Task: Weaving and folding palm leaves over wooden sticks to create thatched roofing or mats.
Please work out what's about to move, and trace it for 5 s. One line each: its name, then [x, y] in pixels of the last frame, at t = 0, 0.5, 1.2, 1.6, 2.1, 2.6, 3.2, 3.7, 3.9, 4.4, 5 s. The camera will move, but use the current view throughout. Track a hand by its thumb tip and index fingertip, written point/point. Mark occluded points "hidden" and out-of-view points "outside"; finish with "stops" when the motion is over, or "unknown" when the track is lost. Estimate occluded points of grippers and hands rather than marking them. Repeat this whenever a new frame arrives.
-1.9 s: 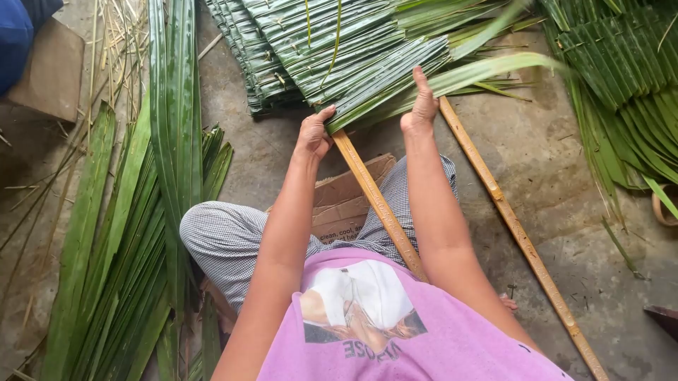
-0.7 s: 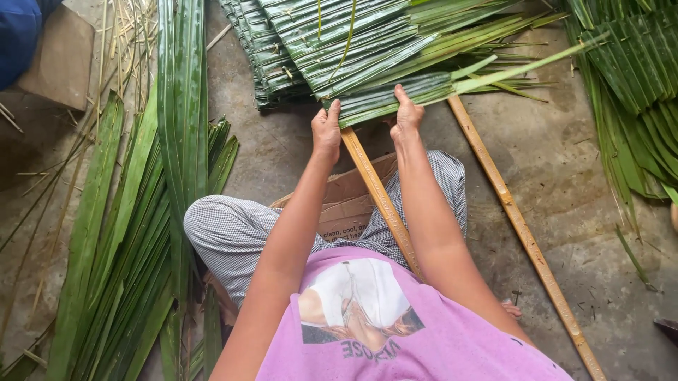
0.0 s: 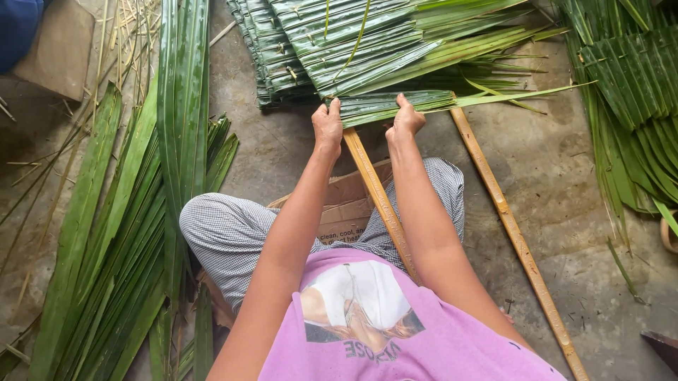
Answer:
palm thatch panel on a bamboo stick: [352, 55] [354, 54] [354, 59] [358, 59] stops
thin green stitching strip: [326, 19] [326, 19] [326, 19] [326, 19] [326, 19] [326, 19] [326, 19] [326, 19] [326, 19] [322, 1] [333, 50]
left hand: [336, 99]/[341, 108] [335, 95]/[340, 106] [299, 91]/[330, 107] [340, 89]/[337, 100] [351, 91]/[337, 94] [352, 92]/[337, 96] [351, 91]/[337, 93] [313, 70]/[307, 68] [328, 33]/[325, 26] [326, 19]/[329, 21] [340, 83]/[339, 84]
right hand: [405, 93]/[414, 105] [405, 92]/[413, 104] [400, 88]/[408, 97] [404, 85]/[411, 93] [402, 79]/[410, 92] [398, 75]/[408, 92] [368, 82]/[373, 96] [362, 84]/[373, 98] [367, 92]/[371, 95] stops

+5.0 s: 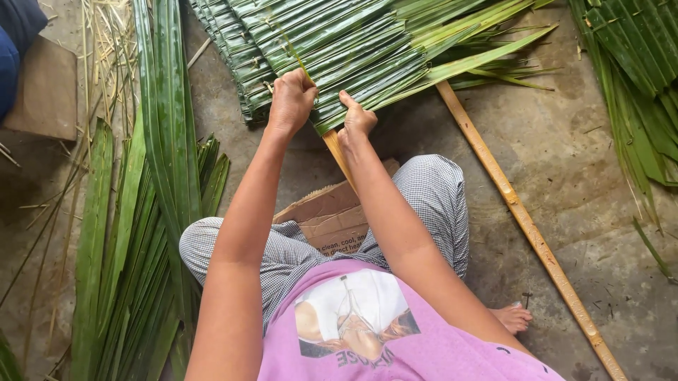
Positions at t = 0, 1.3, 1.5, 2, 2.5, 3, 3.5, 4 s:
thin green stitching strip: [298, 59] [306, 59] [299, 56] [308, 60] [305, 52] stops
left hand: [312, 91]/[311, 92] [322, 100]/[316, 98] [299, 118]/[302, 113] [331, 158]/[326, 142] [318, 133]/[319, 128] [328, 130]/[329, 128] [330, 126]/[331, 131] [326, 124]/[330, 131]
right hand: [342, 95]/[346, 95] [343, 88]/[352, 97] [340, 89]/[351, 98] [340, 85]/[354, 96] [337, 78]/[355, 93] [340, 82]/[358, 96] stops

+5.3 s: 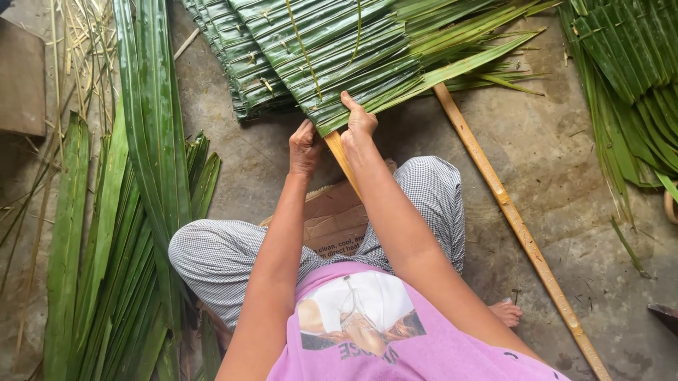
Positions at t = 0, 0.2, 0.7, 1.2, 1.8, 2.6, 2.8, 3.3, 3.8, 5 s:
thin green stitching strip: [304, 51] [303, 50] [306, 50] [304, 50] [304, 47] [305, 46] [308, 49] [306, 40] [303, 32] [319, 37]
left hand: [322, 128]/[325, 133] [315, 133]/[319, 130] [315, 130]/[321, 132] [322, 129]/[324, 134] [329, 130]/[331, 134] [312, 120]/[315, 118] [332, 114]/[328, 111] unknown

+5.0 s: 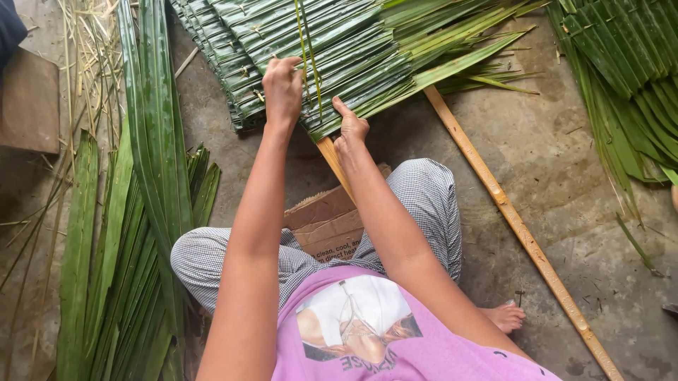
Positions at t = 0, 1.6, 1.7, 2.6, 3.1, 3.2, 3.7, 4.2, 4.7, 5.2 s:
palm thatch panel on a bamboo stick: [331, 68] [321, 69] [320, 70] [318, 67] [322, 69] [321, 68] [325, 67] [319, 63] [292, 57] [294, 59]
thin green stitching strip: [304, 51] [276, 61] stops
left hand: [297, 74]/[296, 64] [336, 124]/[342, 111] [336, 126]/[344, 120] [337, 161]/[311, 132] [335, 179]/[335, 180] [340, 179]/[345, 181] [345, 183]/[348, 176] [346, 175]/[349, 162] [317, 155]/[320, 145] [269, 180]/[277, 173]
right hand: [336, 100]/[340, 104] [328, 111]/[341, 116] [330, 112]/[346, 109] [346, 97]/[346, 115] [366, 96]/[376, 103] [365, 97]/[373, 103] [386, 185]/[384, 182] [387, 245]/[384, 241] [354, 221]/[353, 219] [359, 216]/[358, 217]

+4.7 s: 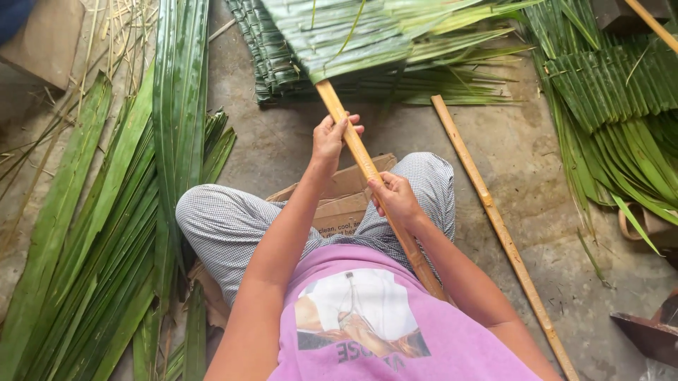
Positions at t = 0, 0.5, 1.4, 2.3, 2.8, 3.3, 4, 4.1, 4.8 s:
pair of long dark green palm leaves: [180, 110] [180, 110] [180, 110] [180, 110] [168, 141] [170, 146] [143, 179] [131, 216] [156, 188]
left hand: [344, 118]/[346, 111] [293, 133]/[299, 132] [182, 133]/[181, 128] [125, 144]/[119, 142] [176, 151]/[146, 140] [177, 158]/[147, 144] [146, 224]/[112, 198] [137, 251]/[104, 225] [191, 164]/[178, 158]
right hand: [372, 178]/[368, 179] [373, 178]/[369, 183] [376, 128]/[369, 129] stops

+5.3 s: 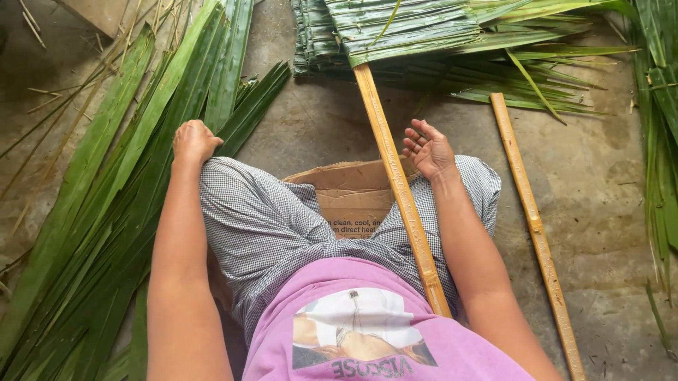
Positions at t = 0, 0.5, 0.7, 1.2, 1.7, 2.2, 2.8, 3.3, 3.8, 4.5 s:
pair of long dark green palm leaves: [182, 159] [172, 144] [176, 140] [176, 133] [167, 86] [293, 74] [217, 125] [253, 127] [338, 83] [339, 76]
left hand: [221, 143]/[211, 140] [171, 128]/[165, 125] [173, 129]/[167, 128] [159, 126]/[155, 125] [158, 80]/[156, 63] [307, 52]/[314, 40] [211, 123]/[216, 111] [258, 124]/[265, 115] [346, 67]/[348, 62] [347, 78]/[342, 57]
right hand: [424, 119]/[415, 121] [424, 120]/[416, 122] [424, 121]/[416, 123] [427, 122]/[417, 121] [427, 121]/[416, 121] [423, 102]/[416, 93] [390, 95]/[388, 79] [408, 104]/[403, 97] [409, 110]/[412, 99] [434, 90]/[415, 70]

